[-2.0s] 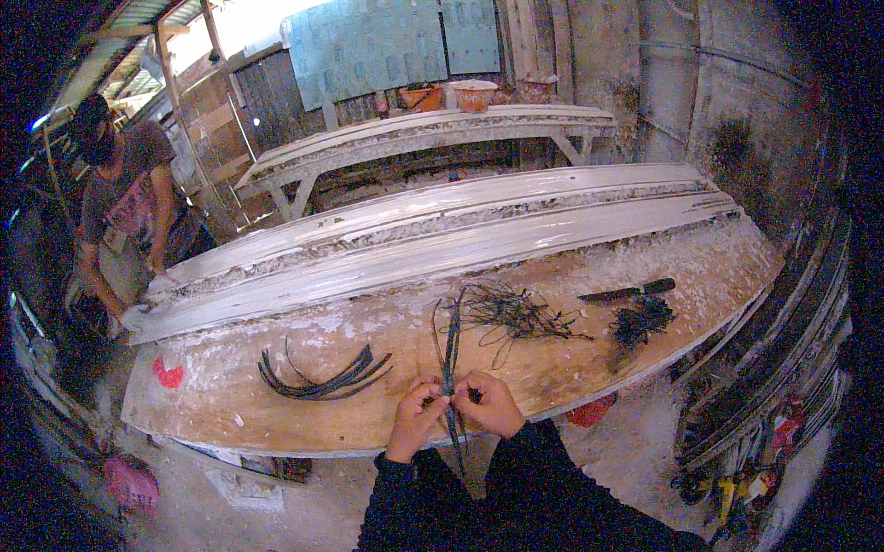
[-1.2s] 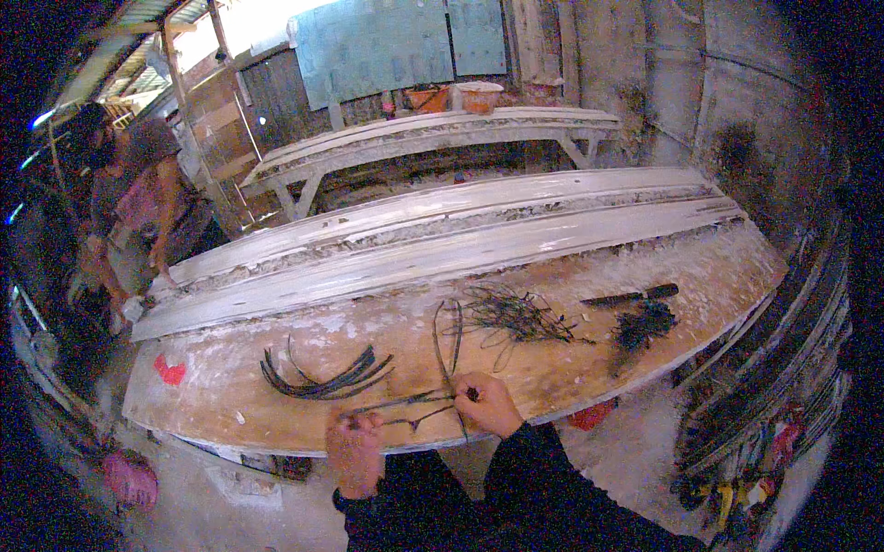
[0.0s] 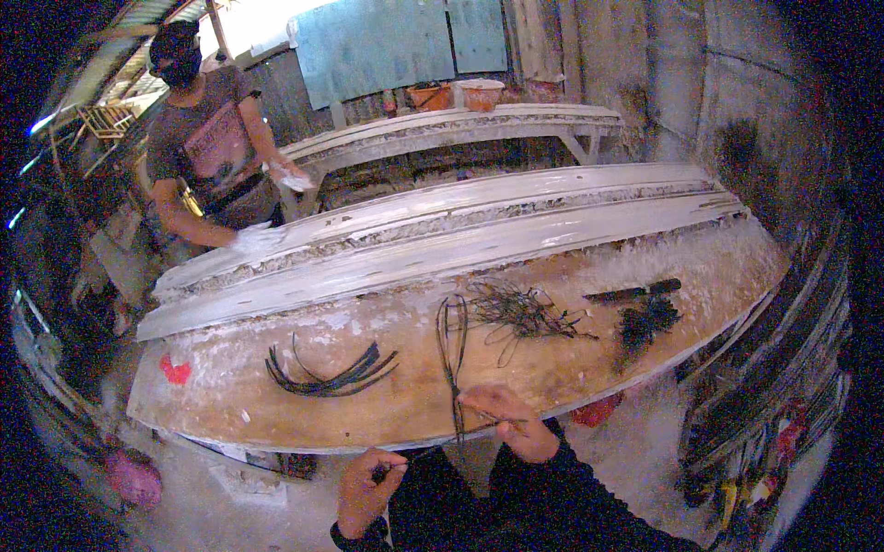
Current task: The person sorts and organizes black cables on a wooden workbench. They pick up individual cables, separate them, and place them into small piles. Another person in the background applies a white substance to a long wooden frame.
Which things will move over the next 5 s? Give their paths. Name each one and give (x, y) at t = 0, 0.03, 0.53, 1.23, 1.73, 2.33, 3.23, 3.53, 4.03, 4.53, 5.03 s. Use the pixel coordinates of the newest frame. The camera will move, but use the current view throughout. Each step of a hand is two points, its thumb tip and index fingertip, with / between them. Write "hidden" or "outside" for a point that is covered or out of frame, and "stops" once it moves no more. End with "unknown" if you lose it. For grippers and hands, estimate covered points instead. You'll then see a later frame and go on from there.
black cable strip: (437, 444) (440, 445) (447, 446) (469, 434) (422, 422) (433, 418) (431, 421) (431, 421) (408, 446) (449, 432) (471, 438)
left hand: (402, 466)/(398, 462) (405, 468)/(400, 464) (399, 469)/(398, 460) (409, 472)/(404, 463) (446, 460)/(449, 458) (457, 464)/(457, 457) (443, 460)/(450, 459) (450, 460)/(455, 458) (456, 463)/(451, 458) (464, 477)/(447, 463) (466, 483)/(447, 449)
right hand: (487, 419)/(470, 397) (488, 430)/(468, 409) (541, 415)/(525, 417) (579, 410)/(574, 384) (480, 462)/(474, 458) (466, 467)/(466, 460) (467, 482)/(459, 475) (465, 481)/(459, 473) (471, 461)/(466, 462) (462, 486)/(452, 475) (474, 482)/(460, 477)

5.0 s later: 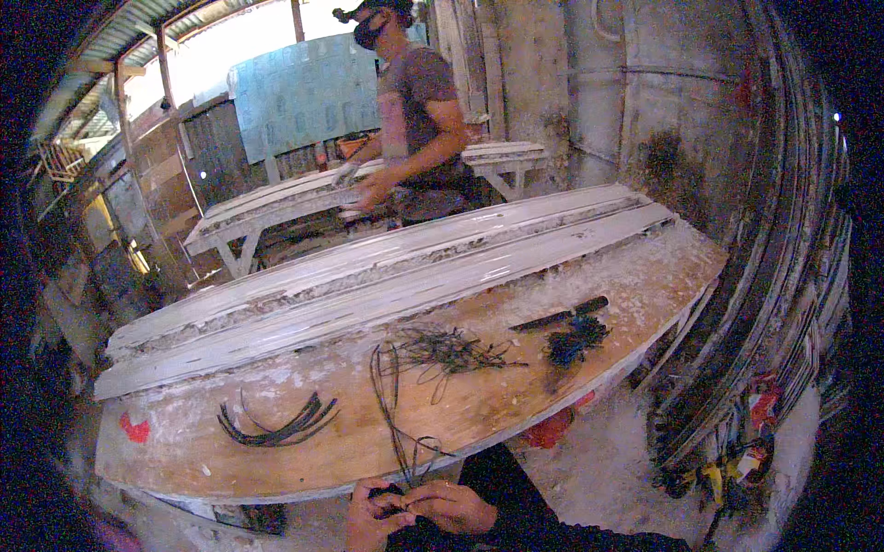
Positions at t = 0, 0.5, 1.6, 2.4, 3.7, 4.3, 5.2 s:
black cable strip: (413, 471) (415, 476) (407, 501) (406, 504) (413, 519) (407, 508) (401, 511)
left hand: (414, 512)/(391, 483) (406, 503)/(396, 496) (408, 503)/(400, 499) (408, 506)/(397, 500) (411, 517)/(413, 512) (396, 499)/(399, 501) (402, 503)/(402, 506)
right hand: (426, 512)/(411, 508) (419, 507)/(410, 503) (417, 503)/(414, 495) (414, 506)/(414, 499) (420, 523)/(425, 516) (414, 520)/(426, 516) (408, 518)/(408, 511)

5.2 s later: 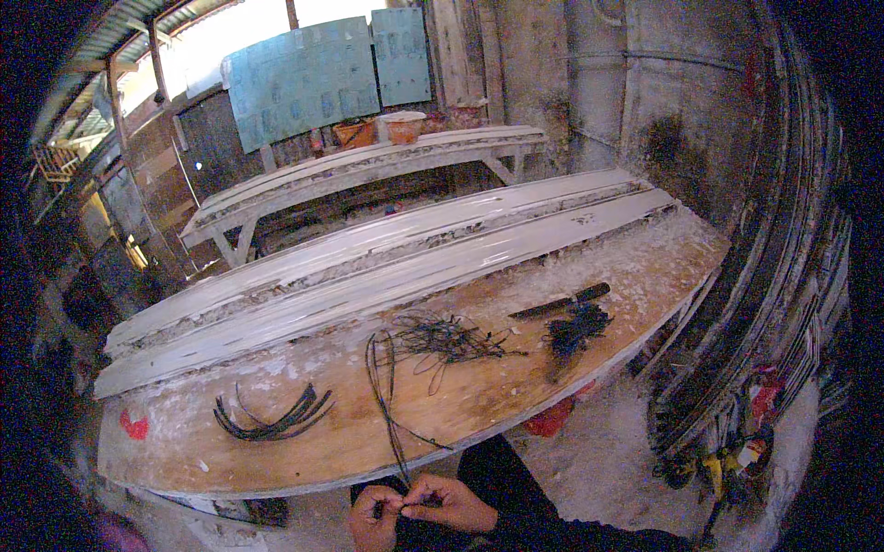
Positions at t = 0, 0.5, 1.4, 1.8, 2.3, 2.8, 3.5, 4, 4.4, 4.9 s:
black cable strip: (398, 506) (393, 510) (414, 496) (403, 499) (406, 509) (451, 503) (374, 524) (443, 505) (442, 487) (369, 521)
left hand: (398, 499)/(399, 502) (390, 500)/(388, 501) (417, 509)/(405, 496) (385, 499)/(376, 498) (388, 499)/(381, 501) (467, 540)/(449, 536) (356, 498)/(352, 500) (458, 523)/(442, 521) (432, 518)/(411, 519) (350, 498)/(345, 501)
right hand: (405, 514)/(405, 507) (404, 514)/(399, 509) (421, 491)/(416, 490) (443, 494)/(429, 492) (431, 518)/(424, 505) (435, 481)/(426, 467) outside (440, 485)/(440, 481) (450, 465)/(448, 459) (412, 550)/(404, 545)

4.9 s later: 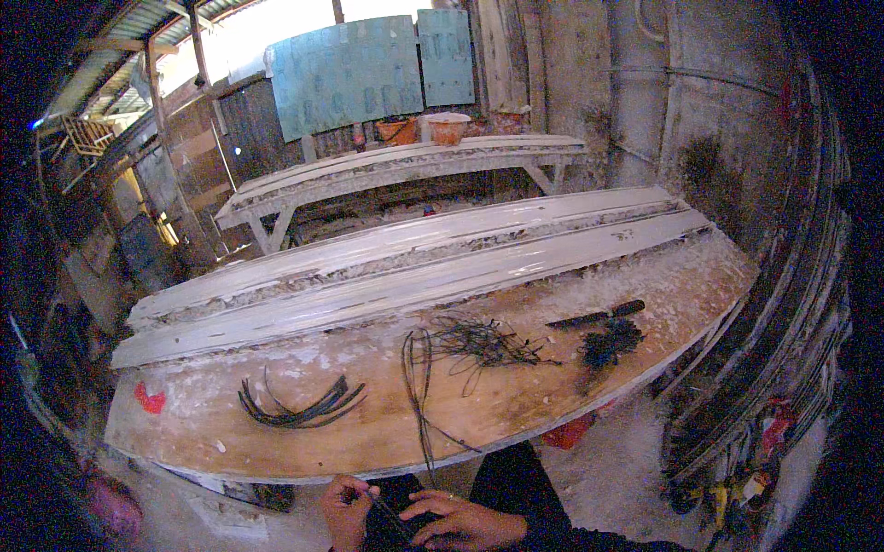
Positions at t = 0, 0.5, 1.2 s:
black cable strip: (391, 516) (444, 509) (474, 485)
left hand: (374, 492)/(368, 495) (436, 514)/(427, 513) (465, 520)/(451, 514)
right hand: (431, 548)/(424, 543) (454, 505)/(461, 497) (486, 466)/(486, 457)

